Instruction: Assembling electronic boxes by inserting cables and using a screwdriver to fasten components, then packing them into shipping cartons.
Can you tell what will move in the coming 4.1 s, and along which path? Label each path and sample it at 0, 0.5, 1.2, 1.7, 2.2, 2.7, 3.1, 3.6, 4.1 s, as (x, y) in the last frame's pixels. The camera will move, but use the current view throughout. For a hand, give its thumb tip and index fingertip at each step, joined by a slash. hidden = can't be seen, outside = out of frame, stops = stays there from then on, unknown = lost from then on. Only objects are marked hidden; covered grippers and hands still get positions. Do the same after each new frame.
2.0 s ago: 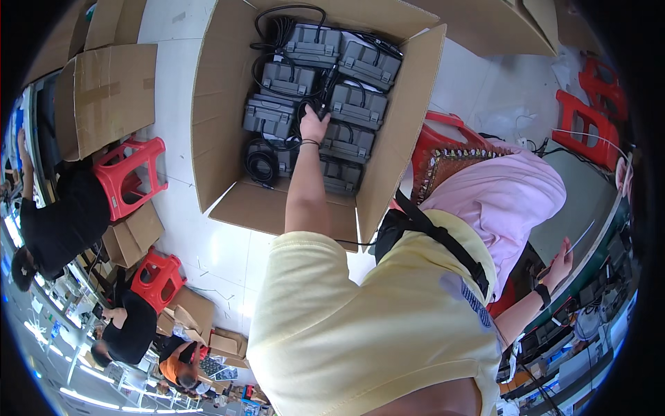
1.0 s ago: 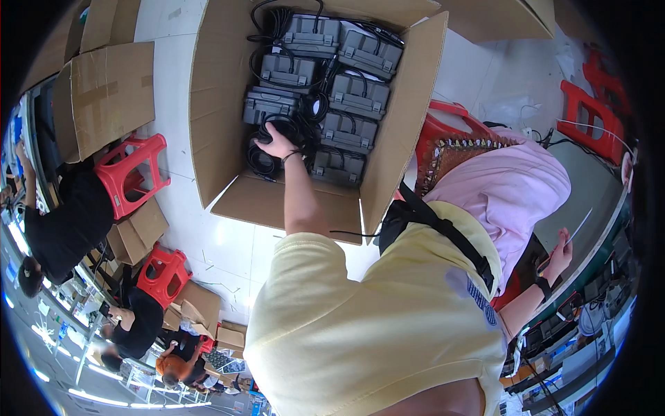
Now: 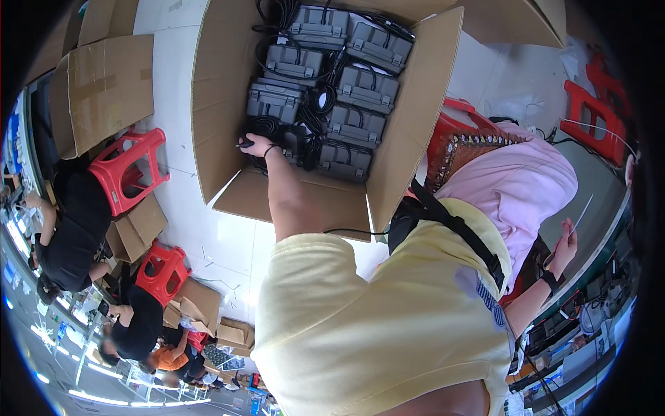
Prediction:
orange-handled screwdriver: (571, 237) (570, 236) (561, 234) (558, 232) (572, 253) (559, 306) (572, 303) (549, 317) (541, 310)
coiled black cable: (272, 133) (276, 124) (315, 107) (318, 102) hidden hidden hidden hidden hidden
gray plastic battery case: hidden hidden hidden hidden hidden (626, 257) (627, 261) (579, 300) (572, 297)
coiled black cable: hidden hidden hidden hidden hidden hidden (622, 238) (574, 271) (579, 293)
left hand: (244, 134)/(240, 138) (257, 105)/(244, 106) (335, 125)/(313, 97) (331, 117)/(319, 85) (365, 62)/(367, 54) (590, 201)/(592, 206) (619, 238)/(625, 231) (561, 321)/(563, 330) (582, 309)/(590, 309)

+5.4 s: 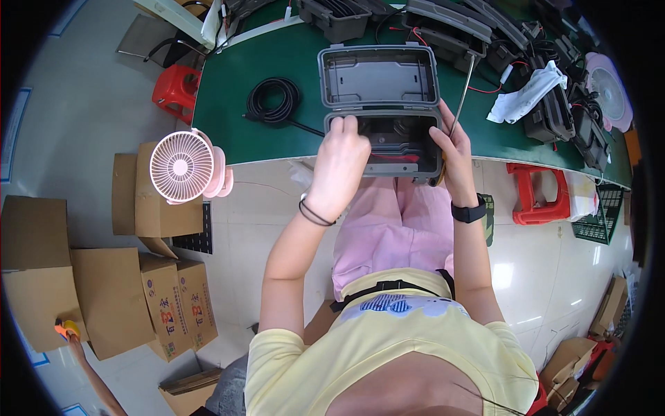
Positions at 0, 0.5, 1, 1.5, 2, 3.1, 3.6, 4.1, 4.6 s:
orange-handled screwdriver: (453, 125) (452, 119) (451, 119) (444, 104) (446, 99) (458, 118) (463, 106) (461, 87) (432, 72)
gray plastic battery case: (381, 120) (387, 111) (389, 114) (374, 112) (372, 108) (379, 89) (380, 95) (382, 94) (375, 83)
left hand: (356, 147)/(365, 130) (366, 168)/(358, 139) (361, 166)/(378, 150) (368, 163)/(308, 132) (363, 135)/(322, 127) (346, 111)/(348, 94) (358, 107)/(346, 89) (362, 107)/(349, 88) (346, 88)/(326, 65)
right hand: (433, 128)/(436, 101) (436, 119)/(435, 99) (430, 128)/(437, 91) (418, 120)/(426, 78) (426, 116)/(427, 84) (423, 109)/(439, 103) (432, 109)/(435, 97) (439, 78)/(434, 66) (411, 73)/(416, 45)

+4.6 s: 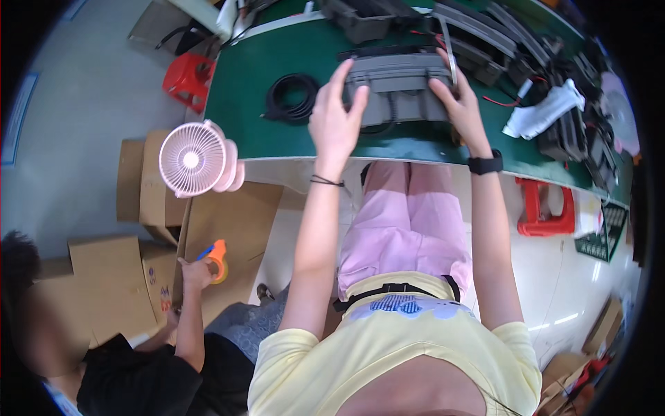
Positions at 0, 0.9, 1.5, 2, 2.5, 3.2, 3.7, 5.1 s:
orange-handled screwdriver: (454, 81) (431, 136) (413, 145) (402, 148) (397, 151) (502, 141) (489, 144) (437, 127)
gray plastic battery case: (398, 88) (402, 75) (401, 74) (402, 76) (400, 79) (438, 119) (436, 114) (361, 105)
coiled black cable: (293, 99) (293, 99) (293, 99) (293, 99) (293, 99) (293, 99) (293, 99) (367, 155)
left hand: (368, 91)/(348, 65) (379, 56)/(384, 49) (369, 54)/(378, 48) (367, 59)/(377, 50) (362, 69)/(371, 55) (417, 152)/(424, 146) (315, 156)/(299, 126) (383, 171)/(355, 144)
right hand: (433, 81)/(440, 52) (438, 148)/(437, 134) (417, 144)/(402, 133) (405, 154)/(392, 141) (400, 157)/(387, 148) (484, 140)/(498, 111) (470, 138)/(480, 116) (407, 142)/(401, 123)

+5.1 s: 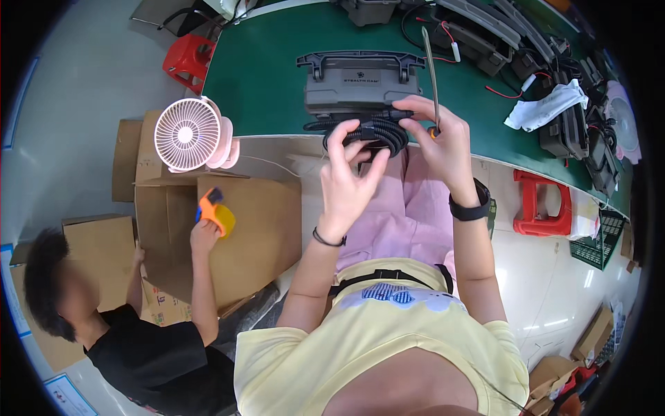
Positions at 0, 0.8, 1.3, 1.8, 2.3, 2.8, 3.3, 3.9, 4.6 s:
orange-handled screwdriver: (436, 109) (391, 215) (392, 213) (392, 182) (392, 154) (391, 116) (396, 205) (418, 205) (373, 184)
gray plastic battery case: (362, 85) (362, 85) (362, 85) (362, 85) (362, 85) (319, 129) (321, 174) (327, 196) (298, 205)
coiled black cable: (364, 135) (364, 209) (364, 219) (369, 198) (368, 198) (333, 184) hidden hidden (266, 225)
left hand: (379, 151)/(352, 121) (375, 211)/(377, 199) (379, 212)/(379, 206) (379, 202)/(376, 196) (362, 193)/(355, 187) (296, 174)/(310, 170) (292, 194)/(315, 171) (291, 203)/(309, 179) (305, 211)/(250, 199)
right hand: (405, 123)/(399, 103) (395, 206)/(392, 195) (387, 212)/(391, 201) (382, 190)/(391, 197) (406, 159)/(414, 156) (366, 137)/(358, 102) (353, 224)/(347, 204) (381, 217)/(376, 211) (341, 211)/(342, 188)

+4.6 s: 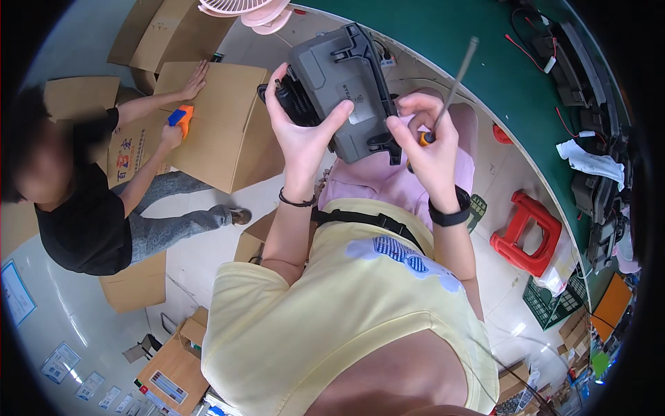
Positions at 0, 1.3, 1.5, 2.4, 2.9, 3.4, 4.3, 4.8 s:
orange-handled screwdriver: (441, 114) (436, 77) (361, 114) (514, 70) outside (526, 37) (526, 153) (512, 171)
gray plastic battery case: (345, 94) (201, 88) (219, 76) outside outside outside outside outside
coiled black cable: (293, 101) (180, 153) (178, 145) outside outside stops
gray plastic battery case: outside outside outside outside outside outside (505, 63) (505, 67)
coiled black cable: outside outside outside outside outside outside (515, 75) outside
left hand: (351, 103)/(287, 65) (219, 104)/(137, 130) (261, 97)/(163, 137) outside outside outside (495, 87)/(514, 63) outside
right hand: (392, 123)/(403, 101) (397, 75)/(401, 13) (355, 112)/(325, 68) (495, 61)/(488, 44) outside (497, 20)/(509, 28) (491, 144)/(508, 138) (494, 162)/(512, 157)

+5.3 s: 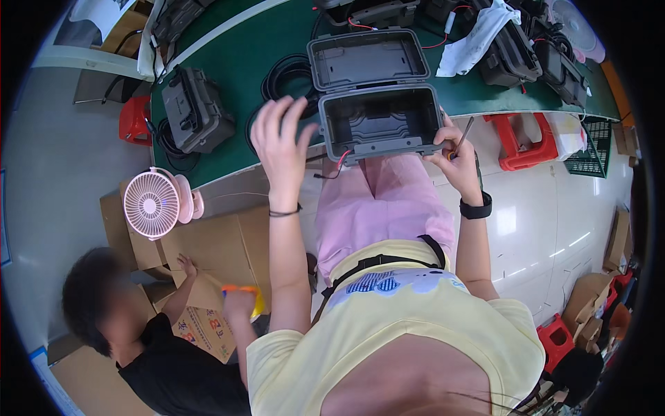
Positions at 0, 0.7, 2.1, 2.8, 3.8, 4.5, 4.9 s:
orange-handled screwdriver: (459, 142) (459, 139) (437, 59) (469, 73) (446, 93) (433, 109) (443, 100)
gray plastic battery case: (376, 99) (374, 95) (375, 103) (371, 106) (348, 115) (341, 115) (332, 111)
left hand: (311, 130)/(302, 106) (351, 132)/(366, 106) (359, 179)/(368, 169) (359, 154)/(327, 135) (329, 145)/(306, 133) (328, 138)/(305, 128) (313, 118)/(303, 116)
right hand: (425, 156)/(438, 142) (422, 156)/(434, 141) (415, 56)/(412, 33) (438, 75)/(442, 44) (410, 97)/(411, 75) (418, 100)/(415, 79) (417, 90)/(413, 76)

